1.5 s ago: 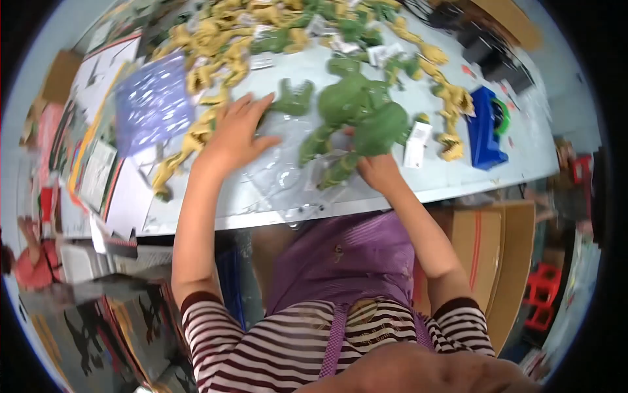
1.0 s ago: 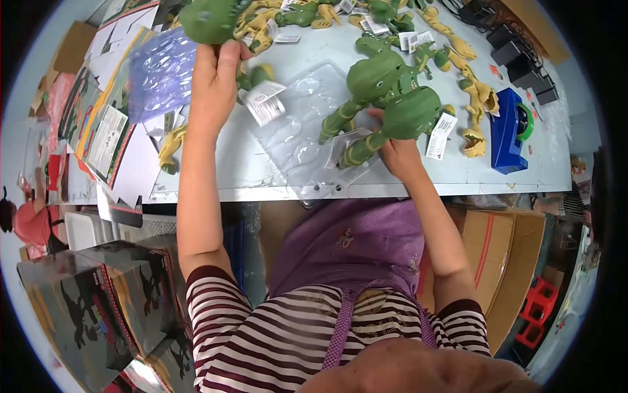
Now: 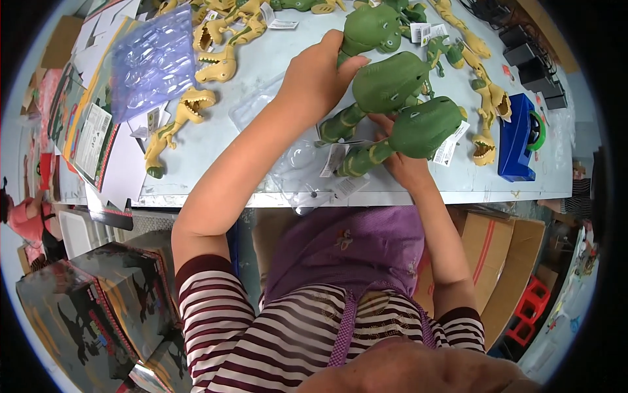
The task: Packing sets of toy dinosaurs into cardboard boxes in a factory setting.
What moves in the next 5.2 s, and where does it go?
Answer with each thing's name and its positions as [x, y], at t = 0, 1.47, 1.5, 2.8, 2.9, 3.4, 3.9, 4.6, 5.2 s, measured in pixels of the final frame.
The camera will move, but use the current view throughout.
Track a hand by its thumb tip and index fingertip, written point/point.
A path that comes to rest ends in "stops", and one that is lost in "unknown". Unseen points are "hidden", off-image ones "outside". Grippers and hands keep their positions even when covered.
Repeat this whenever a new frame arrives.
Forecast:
green toy dinosaur: [351, 54] [333, 65] [335, 62] [339, 69] stops
green toy dinosaur: hidden hidden hidden [518, 83] [464, 73] [475, 127] [324, 215] [178, 185] [297, 16]
left hand: [362, 64]/[340, 50] [360, 70]/[349, 62] [358, 67]/[349, 60] [252, 156]/[240, 118] [285, 190]/[273, 130] [379, 259]/[384, 179] [272, 273]/[257, 167] [163, 209]/[187, 160] [316, 28]/[297, 22]
right hand: [380, 139]/[371, 117] [382, 136]/[377, 113] [381, 135]/[376, 112] [509, 99]/[515, 93] [504, 107]/[516, 99] [490, 157]/[510, 147] [371, 277]/[382, 280] [415, 168]/[413, 159] [391, 148]/[384, 125]

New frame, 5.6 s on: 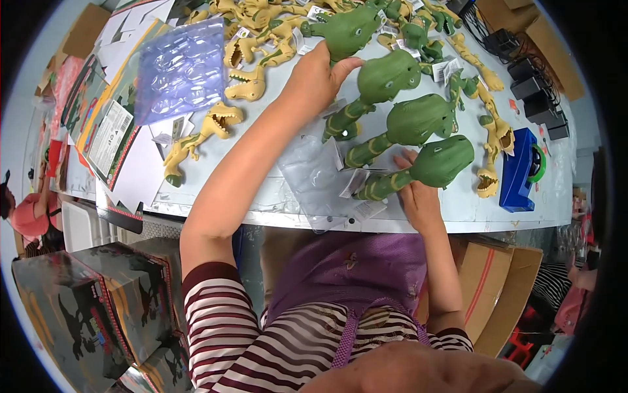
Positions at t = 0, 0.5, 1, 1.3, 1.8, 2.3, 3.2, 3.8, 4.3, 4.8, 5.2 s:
green toy dinosaur: [334, 51] [358, 55] [333, 56] [356, 66] [344, 76] [357, 81] [352, 102] stops
yellow toy dinosaur: [263, 67] [263, 67] [263, 67] [263, 67] [263, 67] [263, 67] [262, 65] [200, 109] [206, 175] [195, 168] [178, 177]
left hand: [358, 64]/[343, 50] [361, 71]/[347, 57] [347, 66]/[339, 60] [358, 78]/[349, 71] [349, 86]/[344, 73] [353, 90]/[348, 75] [265, 81]/[247, 54] [189, 151]/[174, 116] [189, 180]/[163, 162] [207, 161]/[186, 161] [172, 185]/[173, 176]
right hand: [404, 182]/[399, 160] [405, 188]/[398, 164] [398, 186]/[393, 166] [397, 184]/[393, 163] [397, 188]/[392, 167] [399, 186]/[392, 166] [412, 171]/[407, 152] [411, 170]/[408, 155] stops

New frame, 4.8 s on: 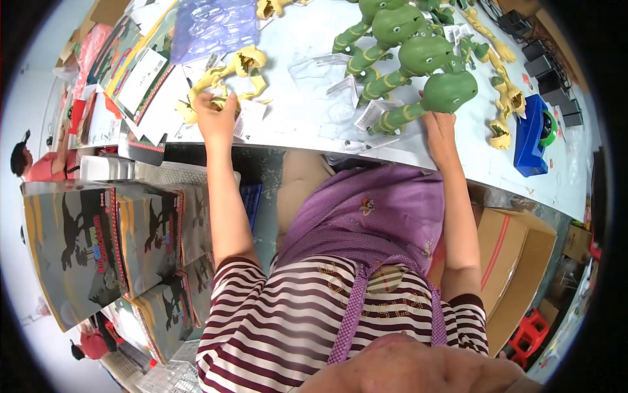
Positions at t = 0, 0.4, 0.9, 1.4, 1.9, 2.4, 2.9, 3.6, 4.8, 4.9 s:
yellow toy dinosaur: [224, 102] [209, 98] [293, 37] [315, 34] [330, 27] [315, 33] stops
yellow toy dinosaur: [226, 72] [226, 72] [226, 72] [226, 72] [226, 72] [226, 72] [226, 72] [231, 76] [358, 35] [359, 33]
left hand: [236, 96]/[216, 97] [203, 104]/[204, 101] [304, 43]/[292, 27] [320, 34]/[317, 33] [340, 20]/[329, 25] [324, 34]/[317, 35] [278, 36]/[274, 22] [217, 64]/[225, 55] [351, 42]/[336, 29] [351, 43]/[335, 30]
right hand: [426, 111]/[422, 98] [425, 114]/[422, 101] [426, 117]/[420, 99] [416, 123]/[412, 113] [418, 126]/[411, 107] [421, 133]/[415, 115] [419, 126]/[412, 107] [417, 122]/[413, 103] [409, 123]/[409, 111] [409, 123]/[409, 112]

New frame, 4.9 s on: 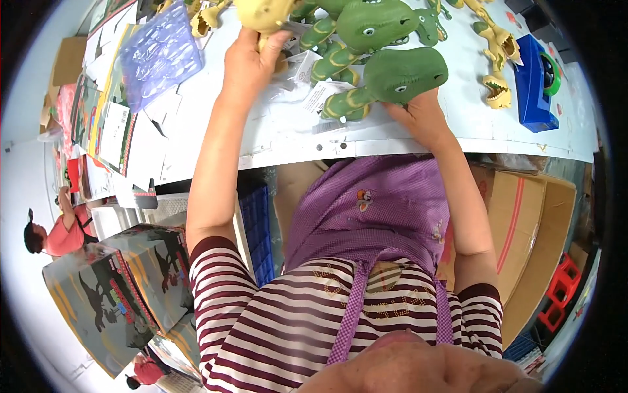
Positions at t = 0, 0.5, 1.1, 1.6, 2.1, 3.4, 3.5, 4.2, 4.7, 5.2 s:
yellow toy dinosaur: [265, 35] [285, 27] [271, 34] [280, 34] [272, 32] [168, 113] [174, 121] [297, 116] [193, 111] [193, 111]
clear plastic tray: [314, 88] [314, 88] [314, 88] [314, 88] [314, 88] [321, 101] [322, 104] [335, 104] [326, 98] [327, 95]
left hand: [287, 35]/[269, 25] [304, 30]/[281, 28] [282, 28]/[278, 38] [295, 34]/[290, 33] [287, 46]/[268, 43] [159, 106]/[178, 96] [166, 117]/[182, 107] [301, 125]/[294, 112] [231, 40]/[215, 26] [253, 31]/[251, 19]
right hand: [385, 101]/[383, 87] [384, 104]/[380, 91] [390, 106]/[382, 90] [391, 108]/[381, 86] [391, 105]/[379, 84] [401, 91]/[396, 70] [400, 90]/[395, 69] [392, 88]/[385, 69] stops

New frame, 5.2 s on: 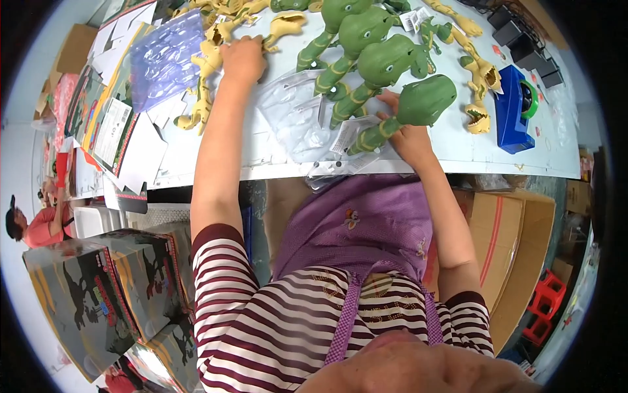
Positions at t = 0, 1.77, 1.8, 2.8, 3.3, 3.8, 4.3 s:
yellow toy dinosaur: [267, 39] [327, 134] [324, 133] [362, 115] [381, 109] [387, 115] [387, 115]
yellow toy dinosaur: [202, 88] [202, 88] [202, 88] [202, 88] [202, 88] [202, 88] [215, 112]
clear plastic tray: [326, 118] [338, 131] [337, 131] [338, 109] [356, 101] [349, 97] [349, 97]
left hand: [260, 53]/[259, 41] [321, 139]/[315, 131] [322, 140]/[315, 129] [365, 128]/[353, 111] [380, 120]/[370, 101] [342, 119]/[334, 90] [225, 124]/[219, 102]
right hand: [384, 118]/[381, 99] [377, 122]/[378, 103] [377, 123]/[378, 103] [394, 109]/[396, 94] [409, 111]/[406, 88] [411, 109]/[411, 101] [416, 109]/[415, 101]

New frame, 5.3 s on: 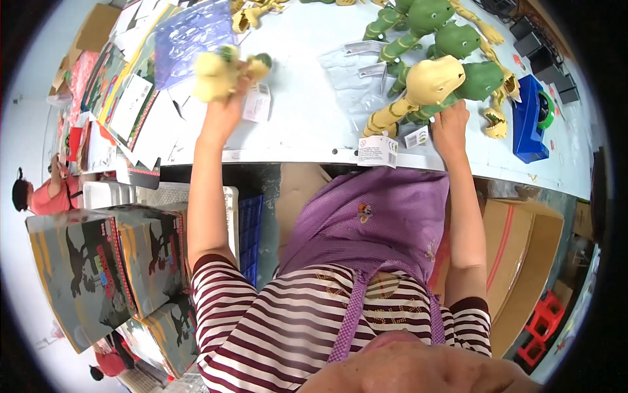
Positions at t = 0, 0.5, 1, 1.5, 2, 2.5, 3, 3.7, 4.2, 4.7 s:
yellow toy dinosaur: [231, 75] [365, 59] [386, 59] [386, 76] [393, 73] [394, 78] [397, 73] stops
yellow toy dinosaur: [253, 14] [253, 14] [253, 14] [253, 14] [253, 14] [253, 14] [260, 5] [284, 25] [247, 84] [226, 79]
left hand: [249, 85]/[248, 70] [370, 62]/[363, 65] [393, 62]/[384, 59] [392, 84]/[383, 76] [385, 83]/[382, 70] [378, 113]/[378, 84] [263, 32]/[251, 8] [254, 46]/[257, 25] [210, 97]/[220, 79] [203, 105]/[215, 84]
right hand: [432, 109]/[433, 105] [436, 111]/[432, 95] [433, 117]/[430, 105] [431, 119]/[429, 105] [433, 116]/[430, 99] [433, 112]/[432, 94] [437, 124]/[435, 109] [434, 116]/[432, 112] stops

